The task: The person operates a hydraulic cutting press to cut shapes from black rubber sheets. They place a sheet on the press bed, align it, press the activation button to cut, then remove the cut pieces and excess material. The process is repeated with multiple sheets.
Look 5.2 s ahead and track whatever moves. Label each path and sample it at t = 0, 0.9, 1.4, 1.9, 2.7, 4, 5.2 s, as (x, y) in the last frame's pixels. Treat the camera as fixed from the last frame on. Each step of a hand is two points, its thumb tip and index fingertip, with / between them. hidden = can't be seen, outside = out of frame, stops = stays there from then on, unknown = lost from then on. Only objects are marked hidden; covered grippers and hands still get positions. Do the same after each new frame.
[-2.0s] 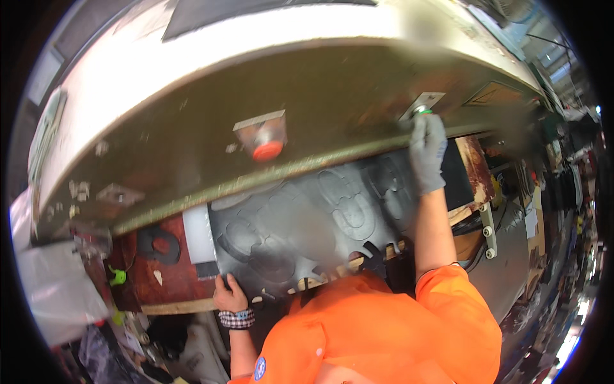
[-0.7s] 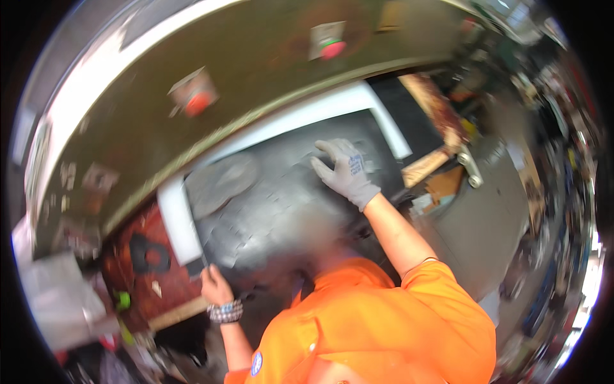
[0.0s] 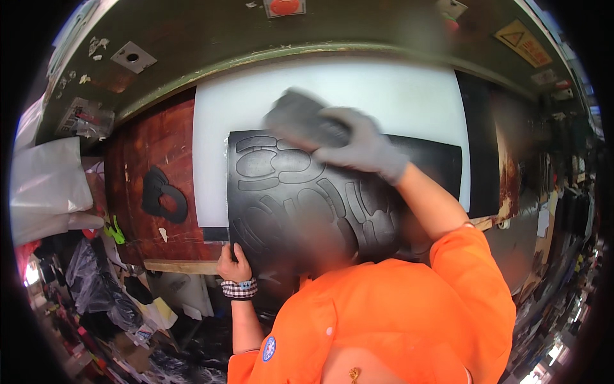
black rubber sheet with cut-outs: (341, 197) (355, 189) (351, 185) (351, 185) (351, 185) (351, 185) (382, 179)
grey sole-shaped cutting die: (307, 122) (490, 199) stops
bunch of black cut rubber pieces: hidden hidden (419, 225) (431, 231) (437, 216) (384, 194) (314, 203)
left hand: (236, 245)/(232, 245) (352, 218)/(354, 210) (406, 257)/(426, 239) (422, 253)/(433, 243) (432, 227)/(432, 215) (374, 227)/(378, 212) (324, 239)/(323, 217)
right hand: (323, 158)/(324, 114) (447, 229)/(455, 212) (465, 247)/(476, 236) (455, 277)/(466, 268) (428, 228)/(424, 222) (387, 217)/(389, 193) (352, 235)/(344, 252)

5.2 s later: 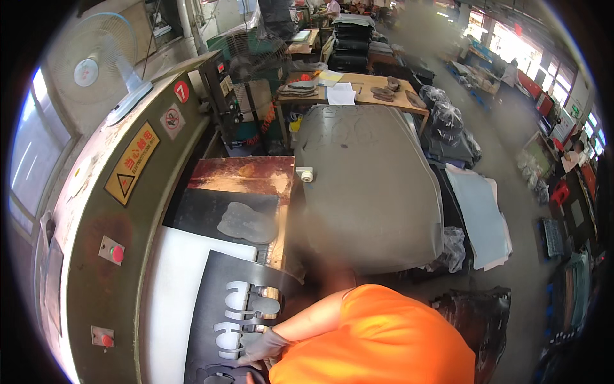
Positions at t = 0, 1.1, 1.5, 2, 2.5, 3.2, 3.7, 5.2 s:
black rubber sheet with cut-outs: (230, 317) (235, 336) (229, 323) (228, 314) (228, 324) (219, 350) (221, 347) (207, 365)
bunch of black cut rubber pieces: (223, 374) outside hidden hidden hidden outside outside outside
left hand: (258, 375)/(238, 371) outside outside/(239, 378) (246, 380)/(229, 375) outside outside outside unknown
right hand: (238, 365)/(260, 370) (250, 365)/(257, 355) (246, 366)/(247, 361) (243, 368)/(244, 362) (243, 367)/(241, 360) outside outside outside

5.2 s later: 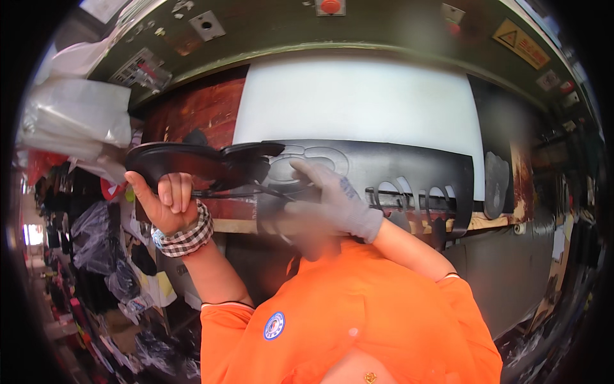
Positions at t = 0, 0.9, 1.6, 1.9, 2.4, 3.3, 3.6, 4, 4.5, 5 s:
black rubber sheet with cut-outs: (369, 178) (389, 177) (376, 178) (399, 174) (408, 193) (409, 193) (384, 180) (373, 183) (368, 188) (366, 191)
bunch of black cut rubber pieces: (201, 163) (296, 156) (219, 155) (291, 162) (303, 166) (323, 173) (327, 182) (300, 155) (236, 151) (239, 156)
left hand: (125, 177)/(154, 183) (237, 146)/(254, 163) (210, 151)/(211, 144) (331, 177)/(328, 149) (314, 187)/(317, 151) (322, 182)/(333, 156) (339, 183)/(343, 160) (295, 149)/(297, 157) (202, 140)/(213, 158) (204, 150)/(215, 166)
right hand: (291, 211)/(296, 160) (333, 167)/(327, 176) (358, 191)/(357, 193) (340, 206)/(347, 203) (344, 195)/(350, 194) (350, 203)/(353, 202) (380, 204)/(384, 202) (319, 197)/(318, 179) (313, 204)/(319, 173) (289, 181)/(295, 167)

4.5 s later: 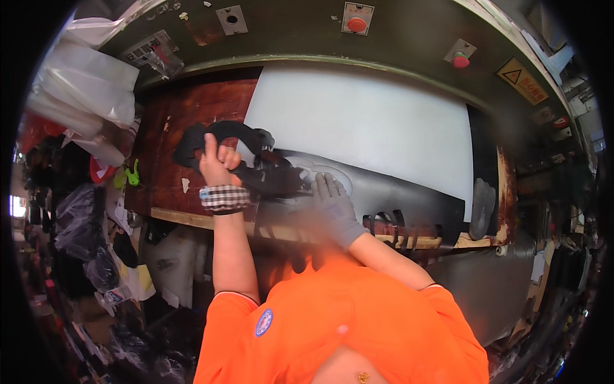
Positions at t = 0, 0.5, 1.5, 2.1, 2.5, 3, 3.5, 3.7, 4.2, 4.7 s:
black rubber sheet with cut-outs: (363, 200) (363, 202) (355, 202) (357, 205) (351, 198) (353, 204) (355, 176) (355, 176) (355, 176) (359, 210)
bunch of black cut rubber pieces: (240, 149) (244, 155) (242, 167) (201, 158) (185, 159) (143, 133) (197, 156) (212, 158) (229, 148) (156, 127)
left hand: (208, 134)/(215, 153) (212, 143)/(220, 161) (264, 183)/(243, 147) (183, 151)/(188, 147) (134, 143)/(152, 141) (117, 123)/(129, 123) (130, 123)/(159, 105) (154, 118)/(182, 114) (177, 124)/(208, 105) (150, 121)/(144, 108)
right hand: (306, 210)/(315, 181) (288, 185)/(295, 172) (272, 212)/(265, 194) (303, 228)/(303, 206) (342, 205)/(343, 191) (392, 196)/(390, 192) (254, 180)/(257, 105) (253, 191)/(254, 167) (270, 168)/(261, 155) (410, 183)/(405, 182)

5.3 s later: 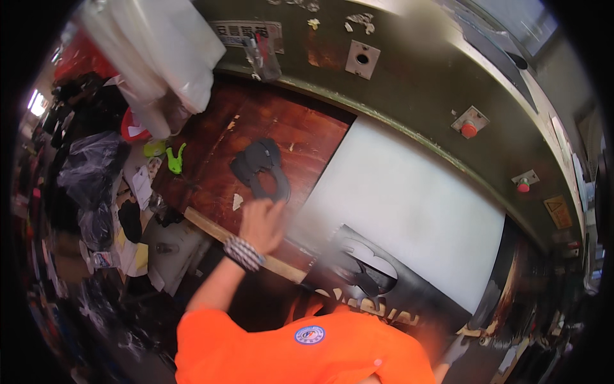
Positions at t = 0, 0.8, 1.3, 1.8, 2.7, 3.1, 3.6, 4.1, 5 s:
black rubber sheet with cut-outs: (393, 288) (336, 321) (208, 381) outside outside stops
large grey sheet: hidden hidden hidden hidden (440, 375) (440, 375) (440, 375) (440, 375) (449, 383)
left hand: (282, 228)/(283, 206) (288, 362)/(287, 362) outside outside outside outside outside outside outside
right hand: (461, 331)/(463, 333) (389, 318)/(389, 303) (220, 330)/(218, 323) unknown

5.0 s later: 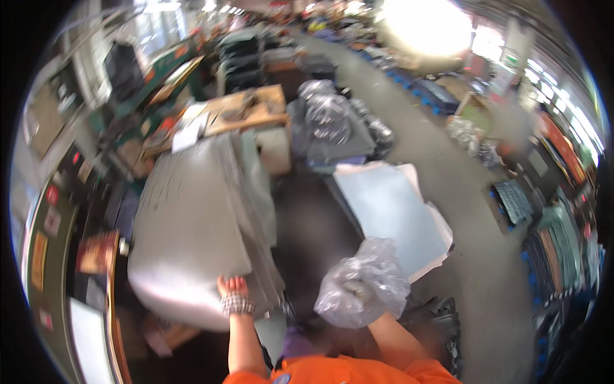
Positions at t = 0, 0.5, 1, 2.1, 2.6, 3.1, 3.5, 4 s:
clear plastic bag: (363, 284) (196, 219) (246, 253) (235, 246) stops
large grey sheet: (187, 230) (165, 186) (190, 219) hidden hidden hidden (202, 208) (202, 208)
uncut black rubber sheet: (312, 230) (312, 230) (312, 230) (321, 246) (321, 248) (319, 242) (318, 231) (301, 224)
left hand: (217, 274)/(227, 278) (138, 226)/(147, 216) (219, 280)/(216, 275) (209, 302)/(204, 301) (213, 310)/(206, 304) (230, 311)/(225, 311) (330, 261)/(319, 266) (304, 268)/(292, 274)
right hand: (343, 290)/(337, 289) (179, 265)/(173, 258) (244, 314)/(244, 313) (369, 283)/(370, 287) (369, 281)/(372, 291) (345, 281)/(343, 283) (324, 277)/(323, 279) (299, 288)/(299, 289)

